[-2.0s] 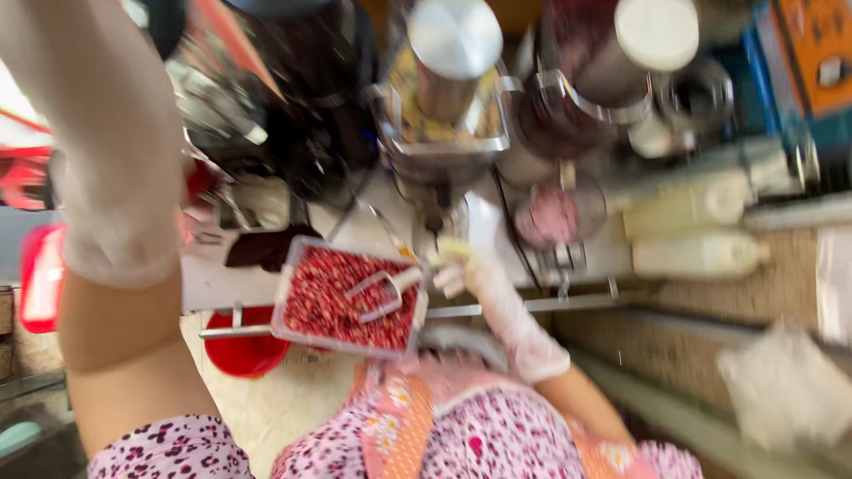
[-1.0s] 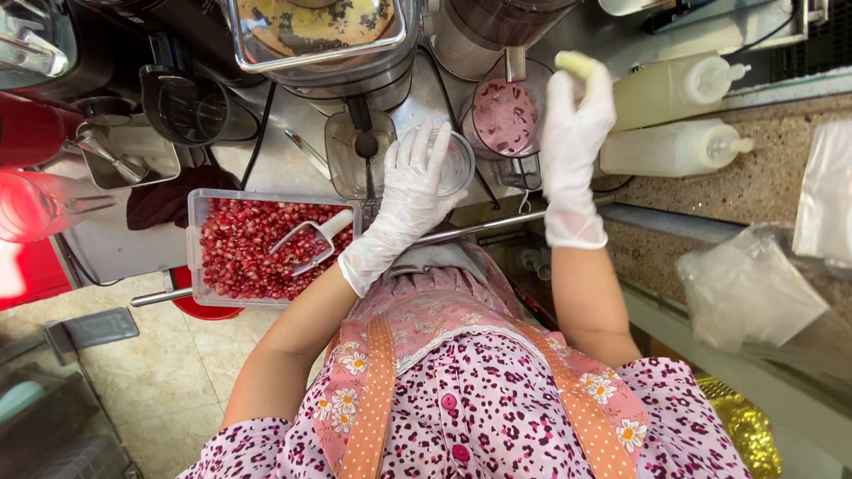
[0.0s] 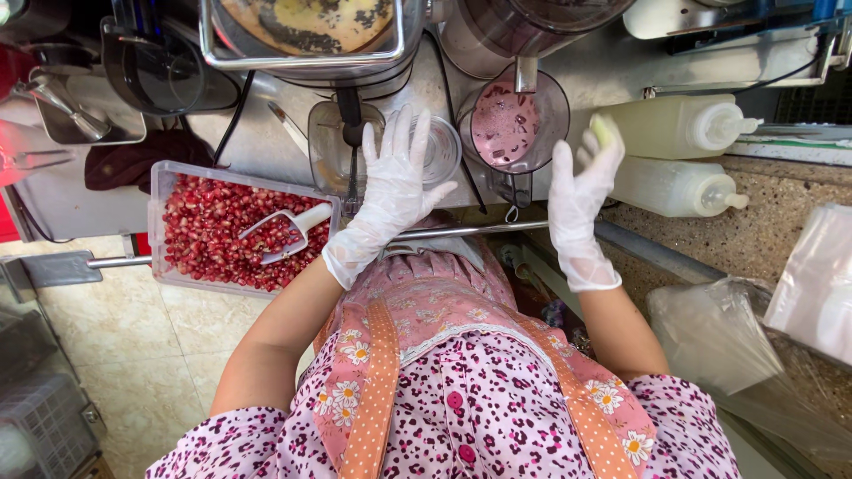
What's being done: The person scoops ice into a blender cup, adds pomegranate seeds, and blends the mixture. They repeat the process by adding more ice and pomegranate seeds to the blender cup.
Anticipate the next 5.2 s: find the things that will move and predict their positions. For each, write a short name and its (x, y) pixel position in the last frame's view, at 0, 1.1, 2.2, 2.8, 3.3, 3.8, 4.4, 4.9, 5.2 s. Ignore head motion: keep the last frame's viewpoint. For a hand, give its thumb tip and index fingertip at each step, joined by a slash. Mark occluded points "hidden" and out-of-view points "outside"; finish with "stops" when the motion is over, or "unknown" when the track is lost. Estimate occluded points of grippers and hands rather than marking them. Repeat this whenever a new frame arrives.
clear gray plastic pitcher: (514, 122) (558, 170) (552, 151) (556, 143) (574, 140) (594, 155) (541, 188) (521, 146) (516, 163)
clear plastic drink cup: (435, 150) (470, 149) (460, 157) (475, 157) (487, 153) (500, 155) (712, 108) outside outside
left hand: (452, 189)/(422, 112) (481, 175)/(471, 100) (494, 176)/(484, 103) (503, 175)/(470, 103) (507, 169)/(478, 100) (512, 178)/(490, 96) (652, 168)/outside outside (707, 13)/outside
right hand: (560, 150)/(592, 126) (592, 224)/(607, 214) (548, 197)/(593, 172) (532, 196)/(580, 177) (536, 212)/(576, 197) (586, 221)/(629, 216) (557, 215)/(559, 213) (534, 199)/(539, 200) (541, 215)/(548, 213)

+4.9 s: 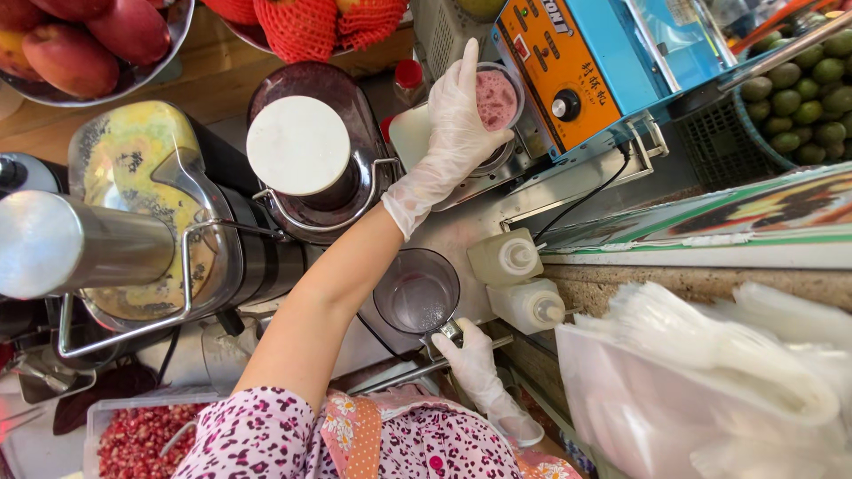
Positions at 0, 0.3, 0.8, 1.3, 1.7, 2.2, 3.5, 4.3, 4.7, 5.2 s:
clear gray plastic pitcher: (417, 293) (414, 308) (331, 318) outside outside outside outside outside outside outside
clear plastic drink cup: (493, 98) (485, 130) (200, 223) hidden hidden hidden hidden hidden hidden hidden
metal ice scoop: hidden hidden hidden hidden hidden hidden (72, 401) (105, 388) (75, 413) (44, 437)
left hand: (510, 138)/(469, 41) (501, 166)/(467, 78) outside outside outside outside outside outside outside outside
right hand: (435, 338)/(444, 336) (443, 351)/(452, 347) (394, 339)/(382, 318) outside outside outside (56, 378)/(69, 381) (86, 373)/(89, 375) (66, 421)/(69, 410) (25, 420)/(25, 420)

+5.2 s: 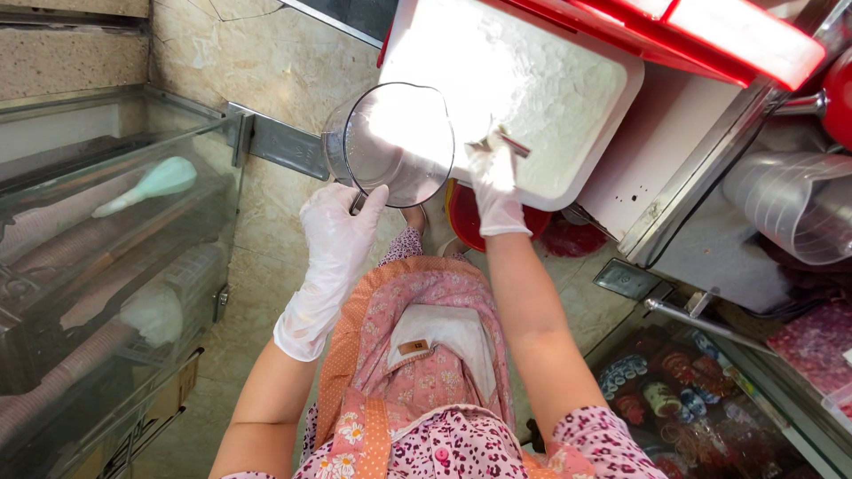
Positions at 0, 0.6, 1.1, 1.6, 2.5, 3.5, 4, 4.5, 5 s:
clear gray plastic pitcher: (389, 144) (371, 128) (444, 126) (344, 146) (354, 148) (468, 128) (378, 142) (356, 144) (352, 145)
metal ice scoop: (495, 141) (527, 135) (575, 135) (546, 148) (479, 136) (530, 133) (462, 81) (509, 97) (479, 95)
left hand: (385, 191)/(370, 201) (388, 176)/(361, 197) (446, 167)/(422, 178) (345, 194)/(322, 214) (360, 191)/(336, 214) (448, 168)/(426, 180) (356, 191)/(344, 203) (340, 195)/(329, 210) (343, 192)/(327, 214)
right hand: (493, 102)/(480, 96) (561, 138)/(552, 124) (596, 171)/(620, 163) (570, 154)/(588, 157) (476, 117)/(466, 114) (574, 144)/(589, 127) (475, 103)/(480, 89) (519, 93)/(542, 79) (505, 80)/(494, 84)

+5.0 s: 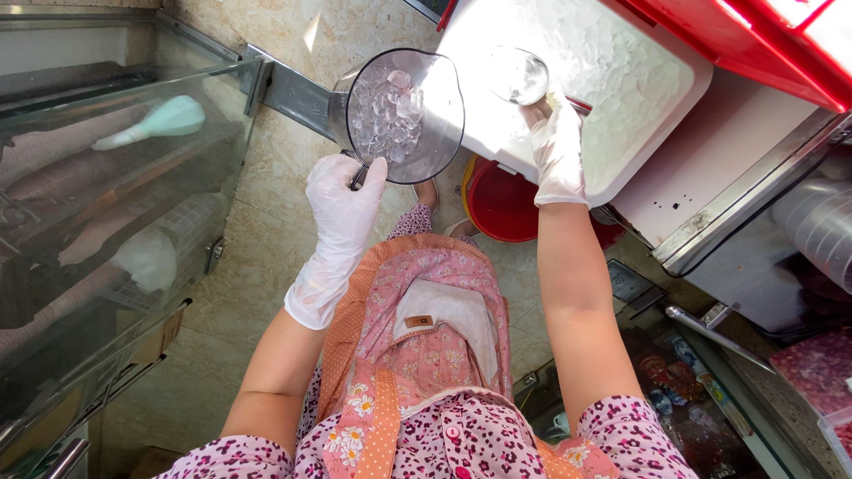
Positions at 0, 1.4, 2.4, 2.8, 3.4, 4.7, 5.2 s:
clear gray plastic pitcher: (398, 116) (348, 166) (577, 399) outside outside outside outside
red cooler lid: (745, 40) (814, 65) (574, 195) stops
metal ice scoop: (526, 80) (506, 94) hidden hidden hidden hidden hidden
left hand: (382, 164)/(363, 185) (335, 207)/(320, 224) (549, 404)/(522, 391) outside outside outside outside
right hand: (558, 68)/(543, 71) (690, 40)/outside (577, 420)/(588, 402) outside outside outside unknown

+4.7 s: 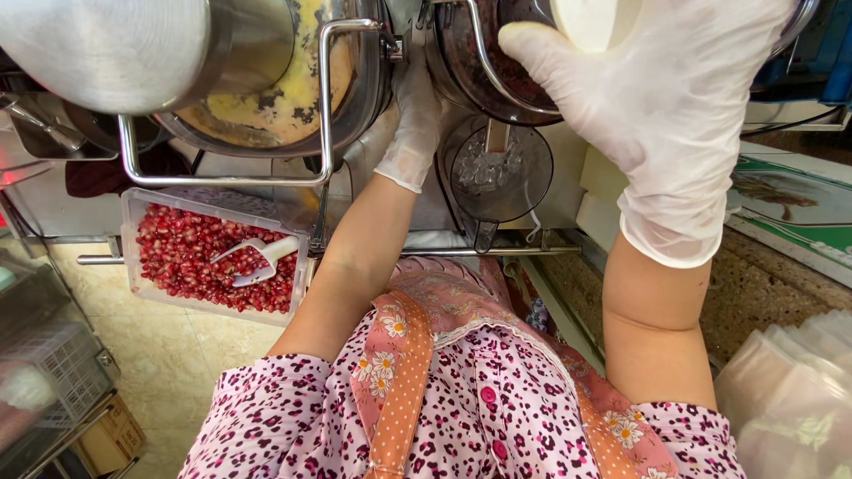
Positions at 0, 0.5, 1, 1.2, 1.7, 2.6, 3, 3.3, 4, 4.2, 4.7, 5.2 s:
clear gray plastic pitcher: (497, 170) (497, 170) (497, 170) (500, 161) (507, 143) (471, 191) stops
white cylindrical juicer pusher: (595, 20) (573, 110) (546, 218) (376, 275) (406, 208) (380, 202) stops
clear plastic scoop with white handle: (256, 259) (256, 259) (256, 259) (256, 259) (256, 259) (256, 259) (275, 272) (294, 248) (276, 241) (259, 244) (578, 258) outside
left hand: (413, 24)/(440, 19) (430, 61)/(425, 54) (445, 361)/(386, 201) (382, 327)/(328, 198) (433, 211)/(378, 146) (271, 218)/(263, 214) (247, 243)/(223, 218) (267, 235)/(203, 199) (254, 239)/(234, 234) (237, 253)/(212, 254) (579, 278)/(572, 285) outside

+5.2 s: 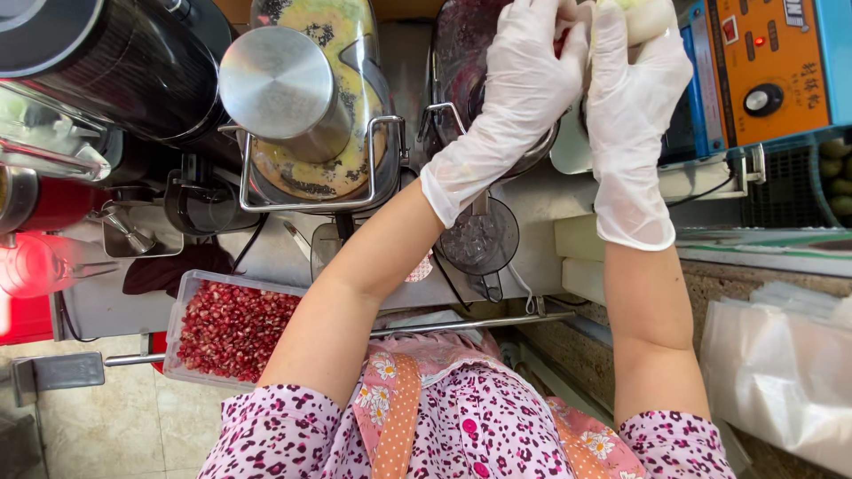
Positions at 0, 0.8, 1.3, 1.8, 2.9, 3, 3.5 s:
clear plastic scoop with white handle: (606, 24) (609, 35) (298, 266) (298, 312) (323, 302) (316, 297) (502, 149)
left hand: (582, 24)/(569, 6) outside (297, 274)/(288, 266) (278, 299)/(249, 278) (302, 296)/(290, 287) (294, 295)/(281, 288) (492, 138)/(481, 118)
right hand: (607, 11)/(612, 8) (719, 12)/outside (327, 268)/(330, 263) (320, 342)/(300, 329) (336, 297)/(333, 285) (333, 294)/(328, 280) (540, 168)/(535, 137)

